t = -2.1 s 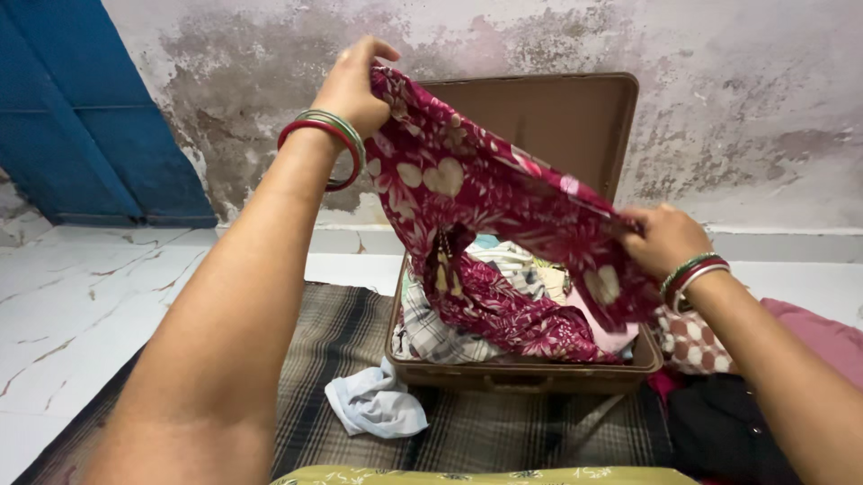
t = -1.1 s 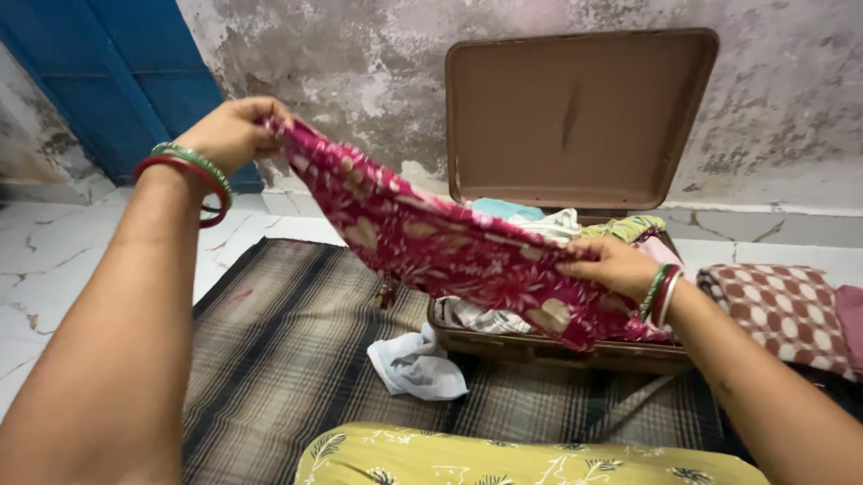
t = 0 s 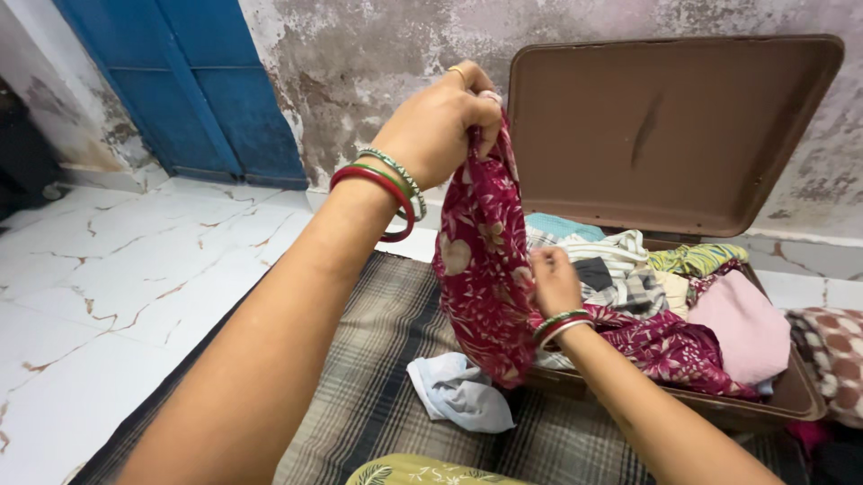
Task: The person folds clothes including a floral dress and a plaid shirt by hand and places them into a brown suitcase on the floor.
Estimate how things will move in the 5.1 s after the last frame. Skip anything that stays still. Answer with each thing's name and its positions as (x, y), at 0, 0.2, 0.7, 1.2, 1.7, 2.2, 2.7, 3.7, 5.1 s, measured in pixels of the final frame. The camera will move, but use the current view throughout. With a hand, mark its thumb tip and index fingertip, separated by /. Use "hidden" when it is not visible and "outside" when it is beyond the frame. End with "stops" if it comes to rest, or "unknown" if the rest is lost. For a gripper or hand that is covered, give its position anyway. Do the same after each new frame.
maroon floral dress: (488, 276) (495, 278) (510, 274) (588, 255) (628, 292) (650, 314) (675, 300) (726, 265) (705, 260)
left hand: (469, 139)/(480, 147) (467, 138)/(481, 148) (497, 176)/(512, 191) (560, 380)/(548, 388) (615, 387)/(587, 359) (623, 335)/(574, 257) (615, 284)/(619, 277) (721, 355)/(744, 299) (639, 281)/(591, 248)
right hand: (534, 252)/(534, 261) (567, 281)/(561, 293) (501, 326)/(490, 299) (557, 273)/(545, 251) (606, 291)/(589, 271) (635, 304)/(619, 283) (706, 287)/(693, 262) (749, 280)/(698, 287) (734, 265)/(671, 253)

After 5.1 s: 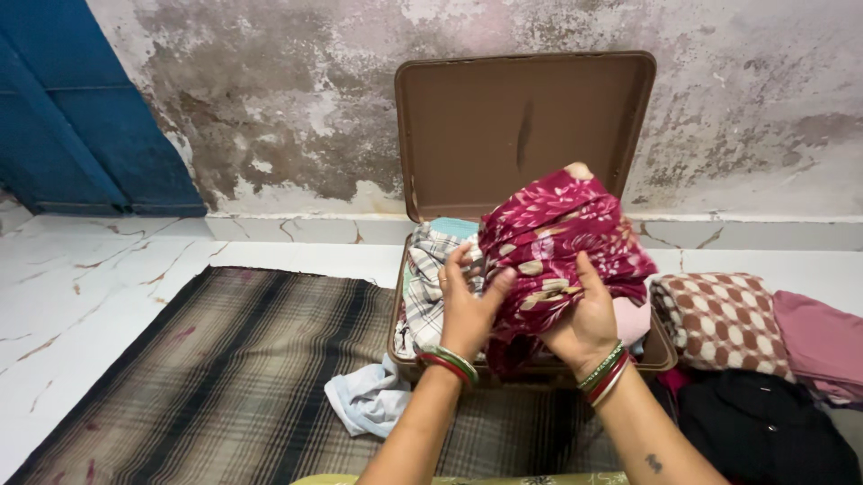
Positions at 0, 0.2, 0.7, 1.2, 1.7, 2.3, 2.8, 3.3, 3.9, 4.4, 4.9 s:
maroon floral dress: (560, 249) (559, 251) (573, 274) (583, 281) (589, 295) (569, 255) (554, 256) (554, 263) (532, 271) (552, 266) (545, 279)
left hand: (510, 273)/(470, 246) (533, 311)/(518, 286) (529, 327)/(526, 309) (537, 344)/(553, 305) (553, 325)/(552, 305) (570, 326)/(571, 292) (515, 218)/(508, 222) (479, 238)/(481, 248) (501, 258)/(511, 257) (548, 278)/(549, 268) (638, 274)/(590, 244)
right hand: (581, 251)/(534, 245) (586, 254)/(534, 248) (596, 263)/(551, 253) (603, 264)/(554, 254) (611, 273)/(552, 271) (572, 252)/(540, 263) (564, 250)/(531, 242) (571, 260)/(539, 250) (555, 275)/(520, 274) (563, 282)/(549, 277) (631, 268)/(597, 245)

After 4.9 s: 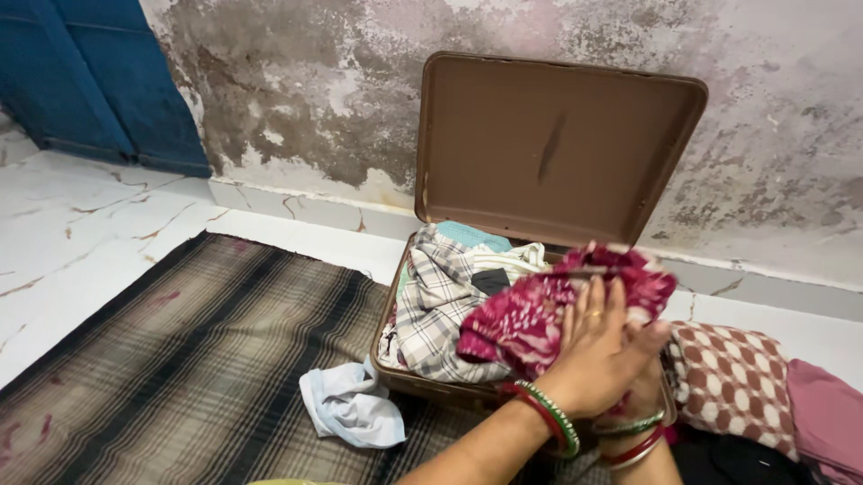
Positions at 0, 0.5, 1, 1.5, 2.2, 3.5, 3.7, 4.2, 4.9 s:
maroon floral dress: (553, 310) (516, 330) (555, 363) (543, 354) (546, 336) (582, 344) (585, 347) (582, 355) (576, 316)
left hand: (664, 328)/(610, 278) (625, 326)/(589, 295) (560, 327)/(560, 325) (541, 276)/(531, 279) (580, 385)/(579, 373) (613, 361)/(594, 299) (553, 314)/(545, 286) (514, 299)/(572, 317) (575, 301)/(561, 226)
right hand: (652, 313)/(616, 280) (603, 311)/(578, 299) (594, 353)/(580, 346) (603, 361)/(589, 355) (615, 347)/(592, 337) (628, 355)/(606, 338) (647, 351)/(617, 330) (633, 355)/(603, 329) (620, 330)/(617, 308)

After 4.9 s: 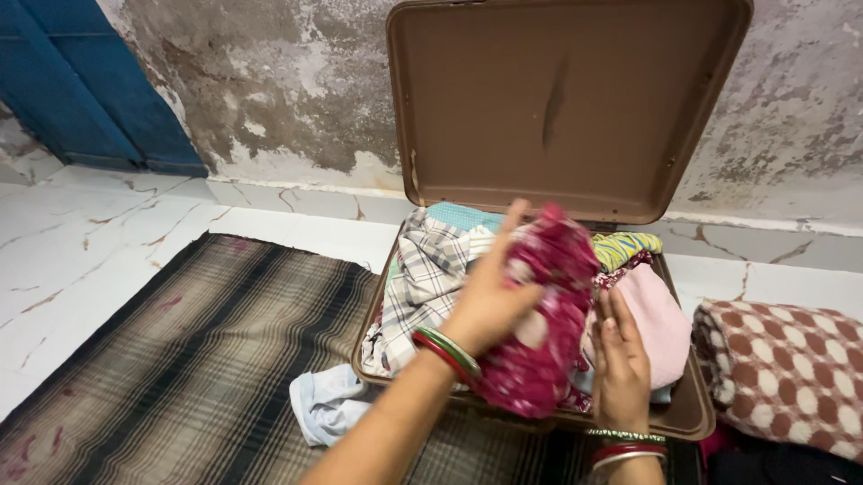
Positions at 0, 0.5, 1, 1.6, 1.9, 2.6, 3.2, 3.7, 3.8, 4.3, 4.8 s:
maroon floral dress: (542, 313) (602, 345) (580, 362) (574, 334) (572, 336) (559, 335) (575, 325) (591, 328) (595, 326) (590, 328) (559, 300)
left hand: (541, 293)/(522, 197) (637, 324)/(644, 284) (592, 332)/(567, 255) (545, 245)/(519, 232) (526, 295)/(505, 277) (460, 282)/(446, 264) (602, 432)/(600, 414) (597, 250)/(573, 213) (604, 234)/(576, 199) (549, 204)/(543, 200) (454, 295)/(513, 288)
right hand: (613, 322)/(615, 291) (668, 346)/(618, 305) (661, 357)/(624, 310) (604, 339)/(592, 325) (622, 339)/(606, 321) (623, 341)/(616, 321) (635, 339)/(619, 322) (649, 340)/(630, 319) (644, 339)/(625, 320) (639, 337)/(621, 315) (603, 343)/(577, 313)

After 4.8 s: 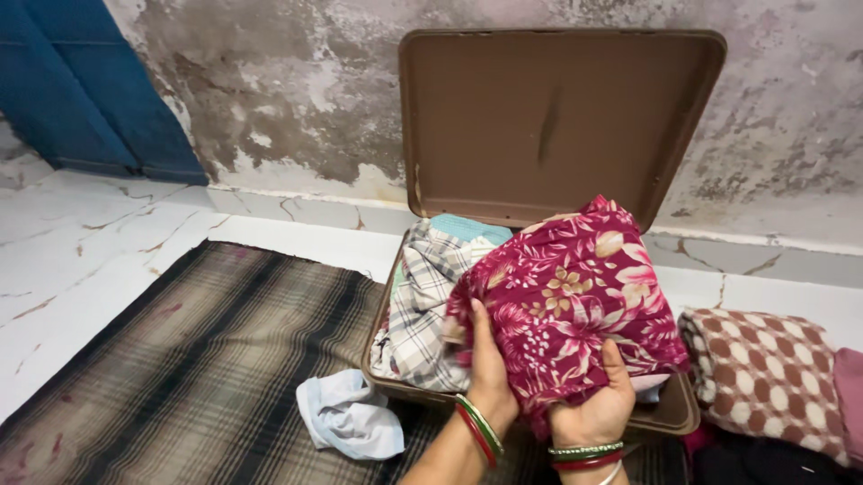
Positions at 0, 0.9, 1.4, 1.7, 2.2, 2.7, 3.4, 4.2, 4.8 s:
maroon floral dress: (569, 303) (508, 342) (517, 406) (529, 391) (549, 323) (609, 358) outside outside outside
left hand: (475, 299)/(525, 293) (461, 297)/(481, 303) (491, 317)/(509, 324) (460, 242)/(497, 258) (529, 290)/(485, 212) (555, 335)/(585, 305) (842, 483)/(805, 406) outside/(737, 440) (801, 484)/(739, 432)
right hand: (610, 342)/(585, 315) (523, 368)/(615, 270) (543, 402)/(518, 304) (562, 356)/(555, 329) (577, 309)/(567, 297) (677, 330)/(628, 323) outside outside outside

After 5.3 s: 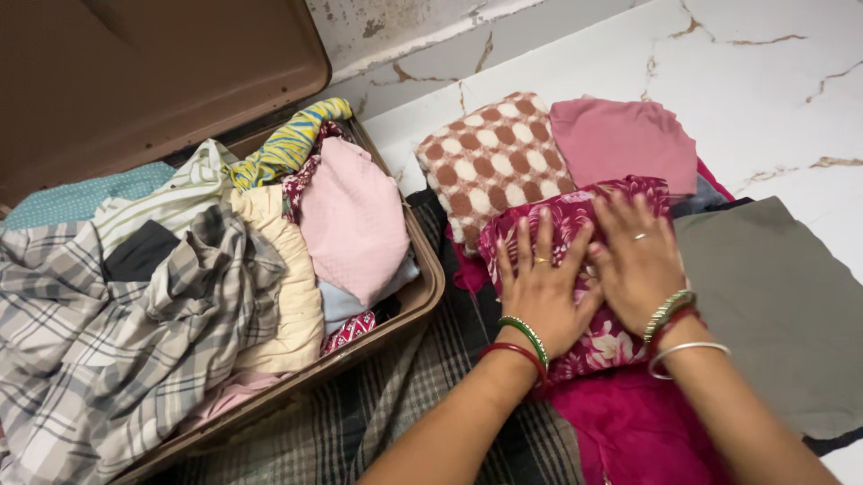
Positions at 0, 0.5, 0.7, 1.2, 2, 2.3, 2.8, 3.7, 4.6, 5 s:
maroon floral dress: (583, 276) (562, 282) stops
left hand: (604, 284)/(586, 223) (595, 311)/(562, 241) (593, 331)/(560, 249) (503, 298)/(478, 240) (201, 396)/(117, 340) (202, 427)/(144, 350) (194, 405)/(152, 352) (188, 388)/(166, 347) (165, 386)/(135, 347) (159, 389)/(126, 347)
right hand: (597, 247)/(606, 198) (588, 266)/(612, 219) (590, 271)/(612, 224) (544, 250)/(569, 202) (203, 344)/(207, 284) (210, 360)/(215, 300) (199, 369)/(212, 316) (190, 375)/(208, 325) (159, 385)/(152, 320) (168, 383)/(156, 323)

